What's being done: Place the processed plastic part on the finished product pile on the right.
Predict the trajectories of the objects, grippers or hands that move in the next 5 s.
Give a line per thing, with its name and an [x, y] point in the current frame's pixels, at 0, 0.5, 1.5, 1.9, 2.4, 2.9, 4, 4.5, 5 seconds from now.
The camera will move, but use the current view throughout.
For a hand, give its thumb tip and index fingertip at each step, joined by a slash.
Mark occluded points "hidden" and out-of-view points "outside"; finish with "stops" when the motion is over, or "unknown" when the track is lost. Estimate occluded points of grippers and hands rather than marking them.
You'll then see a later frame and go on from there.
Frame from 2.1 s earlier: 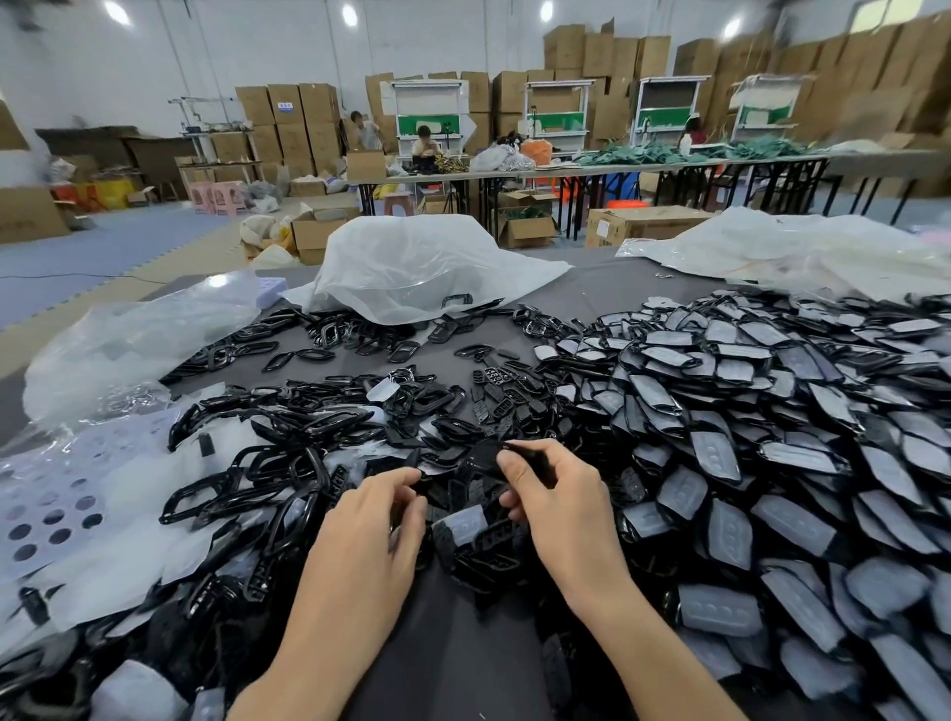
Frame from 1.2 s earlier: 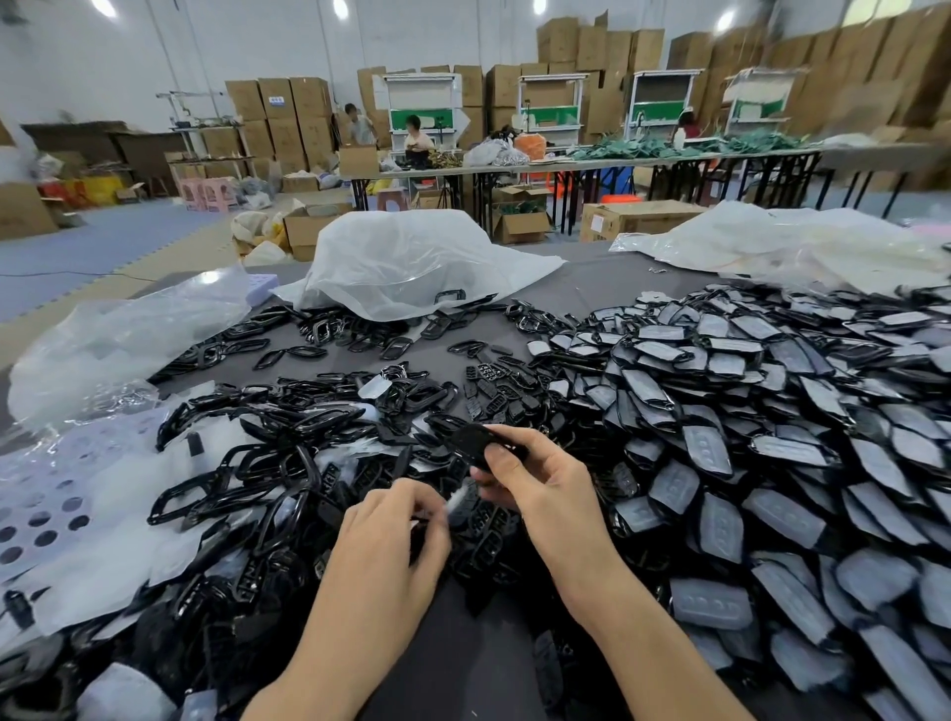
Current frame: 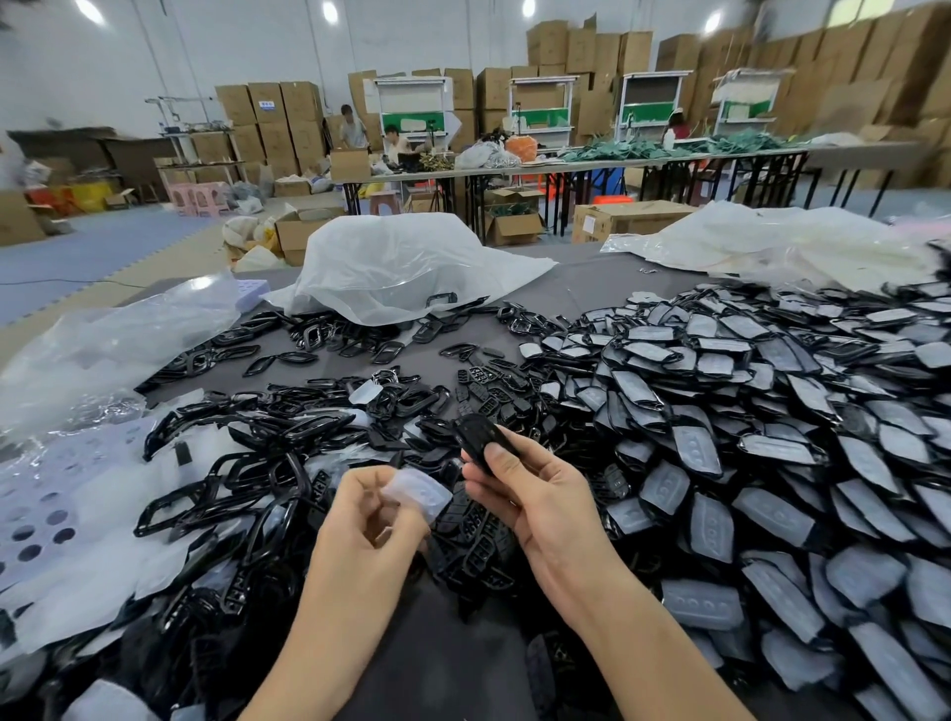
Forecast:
black plastic key fob shell: [484, 443] [461, 457] [434, 482] [442, 485] [455, 507] [464, 505] [471, 503] [421, 498] hidden
translucent white pad: [418, 492] [426, 491] [426, 483] [438, 487] [449, 510] [458, 508] [468, 504] [421, 498] hidden
left hand: [414, 506]/[419, 495] [417, 493]/[422, 482] [406, 489]/[418, 478] [416, 495]/[427, 486] [427, 507]/[457, 480] [425, 509]/[454, 474] [408, 497]/[421, 479] [391, 489]/[402, 492] [492, 572]/[483, 510]
right hand: [484, 449]/[478, 433] [466, 466]/[470, 450] [439, 476]/[427, 460] [448, 474]/[437, 467] [432, 501]/[444, 494] [432, 500]/[437, 493] [448, 478]/[466, 485] [432, 498]/[404, 463] [685, 333]/[740, 303]

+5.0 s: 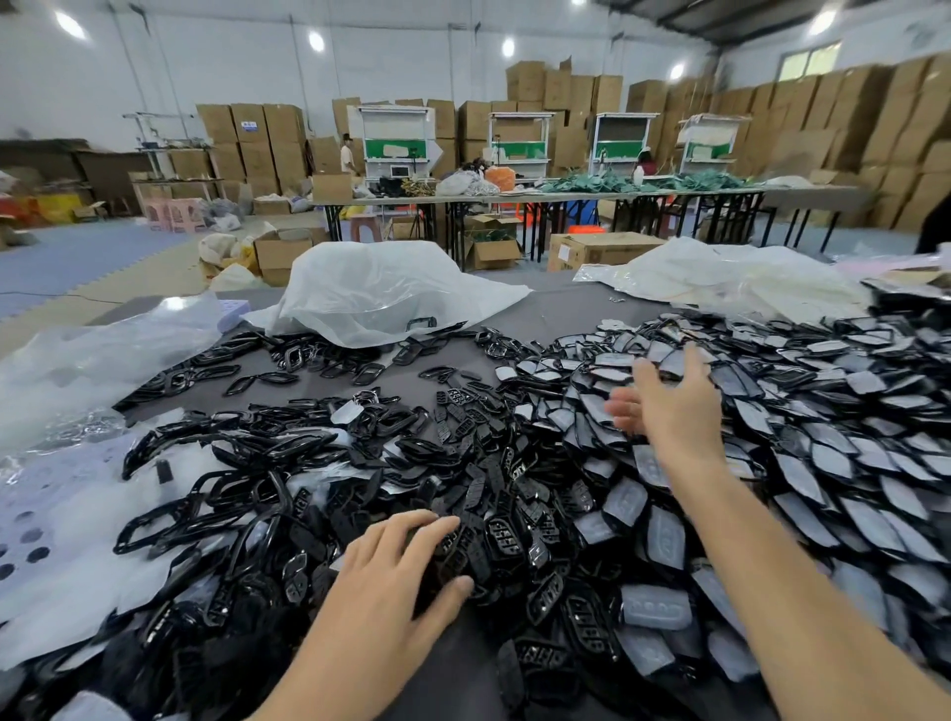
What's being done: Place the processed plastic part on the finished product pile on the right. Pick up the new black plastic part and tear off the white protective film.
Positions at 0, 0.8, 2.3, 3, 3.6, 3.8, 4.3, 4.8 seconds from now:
black plastic key fob shell: hidden hidden [507, 472] [428, 503] [421, 509] [459, 476] [472, 467] [451, 472]
left hand: [466, 580]/[459, 524] [370, 514]/[366, 550] [376, 478]/[391, 476] [401, 505]/[407, 498] [397, 508]/[403, 490] [407, 520]/[408, 500] [362, 546]/[351, 515] [342, 493]/[358, 472]
right hand: [642, 361]/[690, 335] [420, 454]/[422, 454] [496, 461]/[478, 454] [439, 487]/[417, 475] [424, 506]/[412, 492] [462, 474]/[455, 463] [478, 460]/[472, 450] [454, 471]/[449, 457]

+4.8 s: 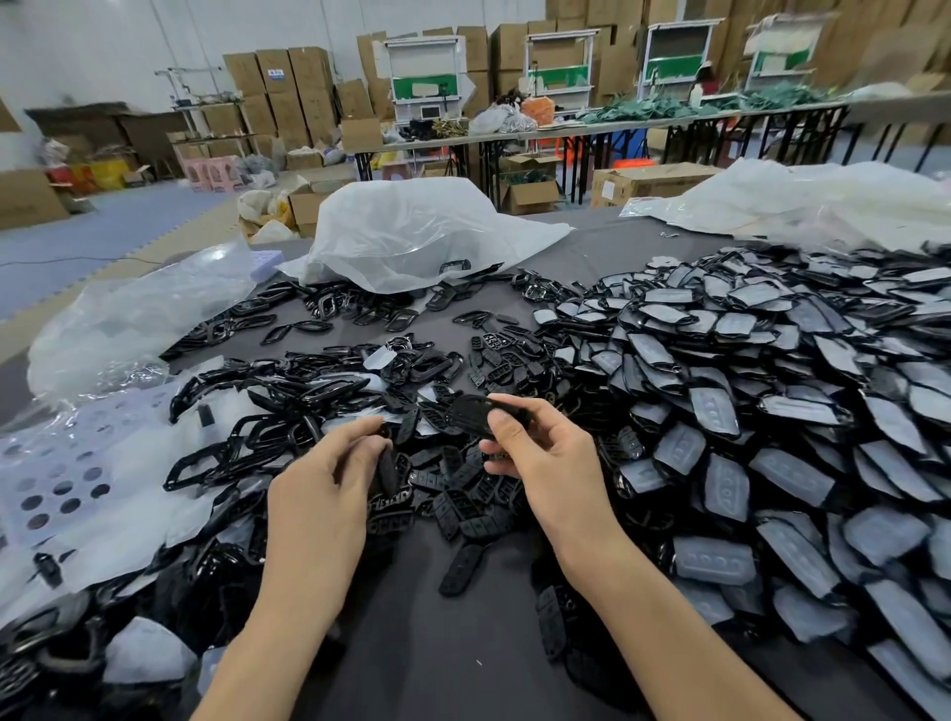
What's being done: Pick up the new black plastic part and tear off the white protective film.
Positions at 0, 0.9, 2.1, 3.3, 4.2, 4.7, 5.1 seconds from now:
black plastic key fob shell: [486, 416] [477, 411] [439, 445] [471, 456] [499, 450] [478, 450] [462, 460]
translucent white pad: hidden [446, 468] [434, 445] [465, 459] [496, 452] [475, 453] [462, 462]
left hand: [373, 437]/[388, 415] [419, 465]/[447, 434] [418, 448]/[408, 446] [442, 461]/[455, 448] [490, 542]/[533, 488] [428, 469]/[458, 451] [434, 459]/[449, 457]
right hand: [489, 415]/[484, 400] [490, 413]/[477, 400] [448, 434]/[436, 425] [451, 446]/[459, 445] [485, 430]/[490, 434] [466, 435]/[468, 435] [466, 425]/[447, 443]

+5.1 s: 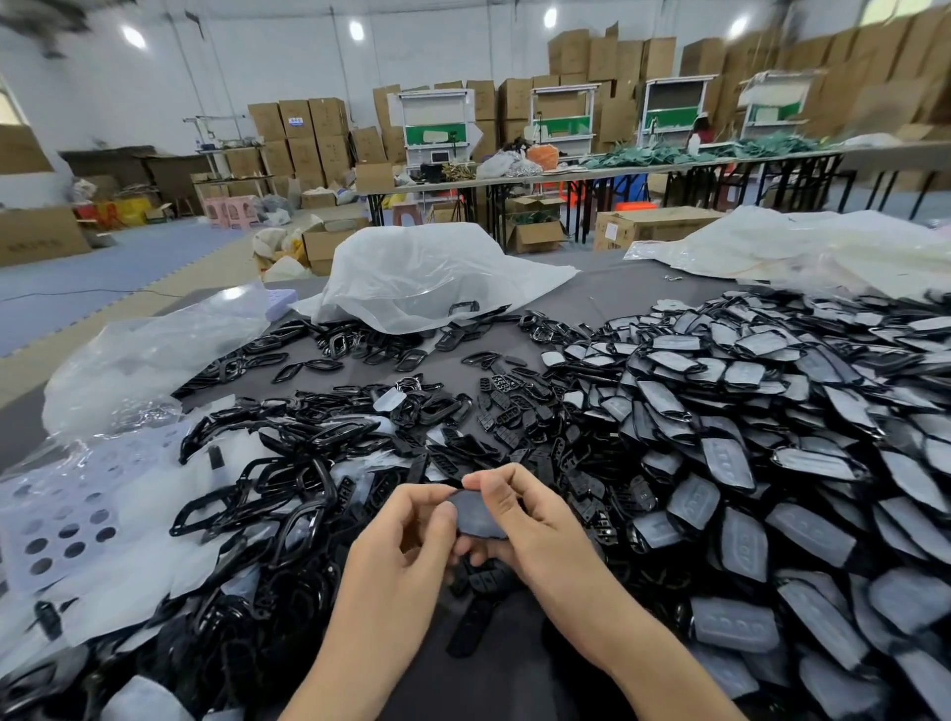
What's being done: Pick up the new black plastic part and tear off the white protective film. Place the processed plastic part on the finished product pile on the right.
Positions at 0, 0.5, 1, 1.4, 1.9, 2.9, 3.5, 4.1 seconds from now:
black plastic key fob shell: [475, 511] [488, 509] [465, 497] [464, 501] [467, 502] [459, 513] [677, 328] hidden
translucent white pad: [475, 514] [485, 509] [459, 499] [460, 502] [462, 503] [455, 513] [675, 327] hidden
left hand: [447, 510]/[462, 508] [444, 513]/[470, 495] [429, 497]/[445, 498] [459, 505]/[466, 481] [442, 500]/[466, 478] [425, 515]/[460, 500] [471, 536]/[486, 502] [432, 543]/[420, 526]
right hand: [480, 477]/[460, 493] [455, 506]/[460, 495] [468, 486]/[453, 477] [464, 493]/[456, 484] [465, 492]/[464, 486] [460, 505]/[464, 496] [689, 334]/[700, 322] [450, 522]/[455, 464]

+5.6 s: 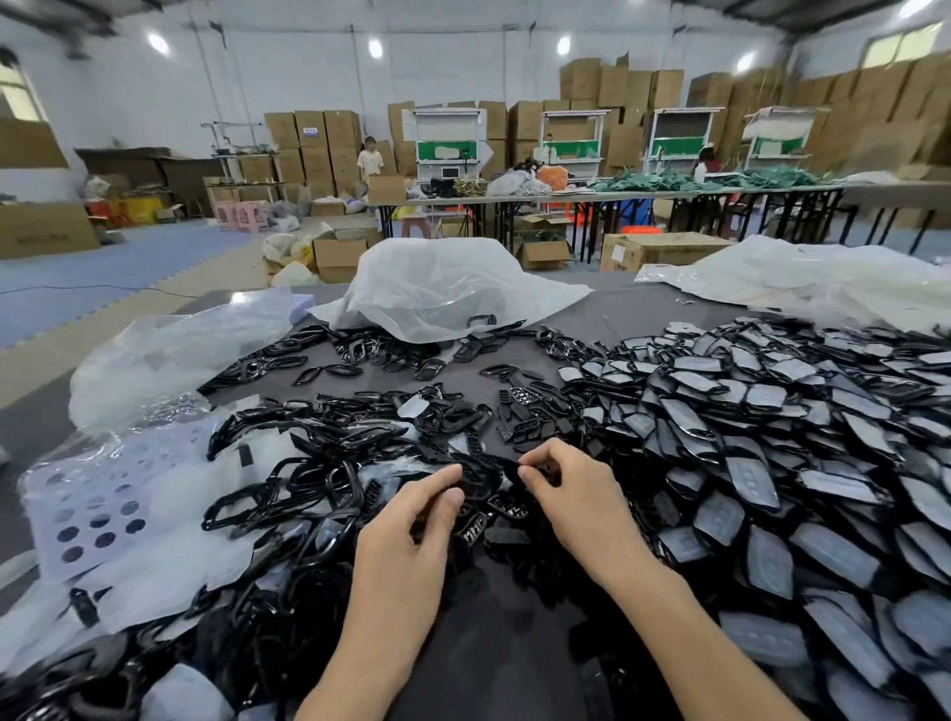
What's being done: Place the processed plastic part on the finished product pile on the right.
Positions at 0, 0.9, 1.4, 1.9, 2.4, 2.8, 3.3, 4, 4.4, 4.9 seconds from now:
black plastic key fob shell: [532, 473] [520, 490] [545, 504] [528, 503] [505, 499] [493, 508] [500, 506] [483, 512] [492, 504] [545, 481]
black button insert: hidden [450, 484] [509, 524] [513, 515] [493, 504] [488, 511] [500, 508] [483, 512] hidden hidden
left hand: [458, 492]/[471, 468] [458, 490]/[462, 465] [511, 531]/[527, 508] [508, 518]/[512, 504] [482, 512]/[481, 503] [478, 515]/[484, 478] [491, 511]/[490, 468] [466, 518]/[481, 471] [470, 513]/[482, 482] [466, 473]/[453, 476]
right hand: [522, 467]/[520, 467] [525, 491]/[526, 451] [546, 474]/[542, 435] [519, 486]/[515, 464] [529, 468]/[491, 481] [520, 467]/[477, 473] [519, 475]/[487, 476] [492, 505]/[480, 491] [489, 516]/[486, 498] [542, 475]/[545, 466]

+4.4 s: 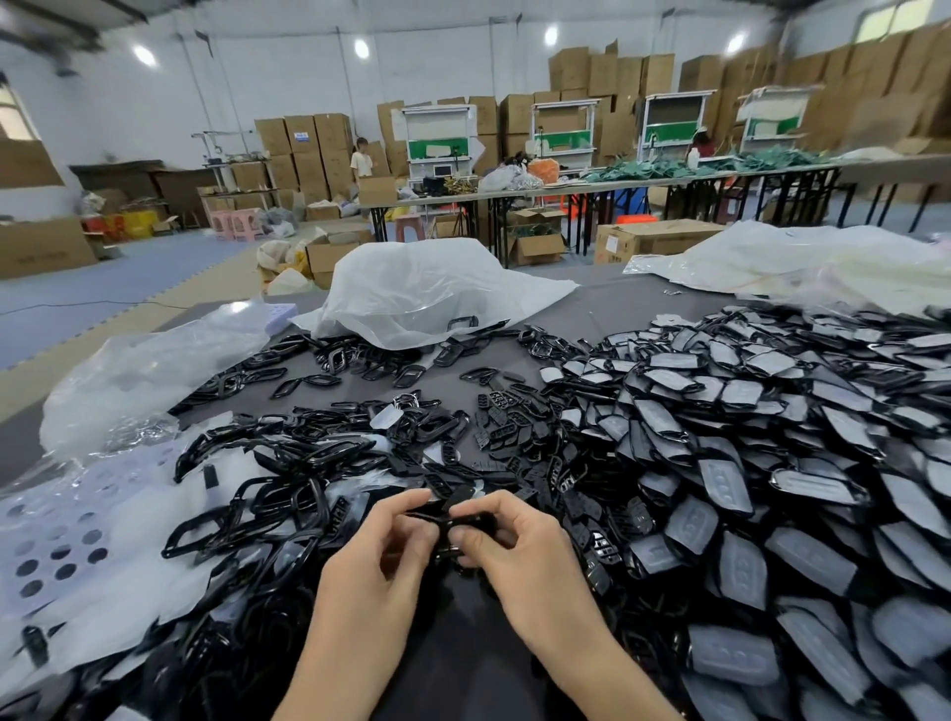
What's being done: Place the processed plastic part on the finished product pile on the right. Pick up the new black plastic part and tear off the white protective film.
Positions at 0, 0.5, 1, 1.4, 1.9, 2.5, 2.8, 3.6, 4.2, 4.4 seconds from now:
black plastic key fob shell: [453, 520] [510, 493] [469, 509] [467, 508] [482, 492] [503, 484] [478, 493] [444, 516] [467, 517] [473, 518]
translucent white pad: hidden hidden [425, 483] [437, 505] [417, 500] [453, 528] [457, 514] [440, 518] [461, 517] [465, 518]
left hand: [432, 530]/[440, 498] [434, 486]/[422, 489] [402, 505]/[415, 512] [430, 525]/[436, 503] [389, 508]/[406, 497] [439, 523]/[447, 525] [443, 523]/[459, 508] [428, 521]/[417, 512] [422, 520]/[447, 501] [426, 522]/[450, 502]
right hand: [452, 532]/[447, 514] [508, 487]/[510, 477] [470, 508]/[467, 491] [471, 513]/[462, 494] [486, 496]/[484, 476] [505, 483]/[510, 473] [482, 500]/[483, 486] [450, 501]/[444, 496] [456, 517]/[465, 502] [454, 518]/[467, 502]

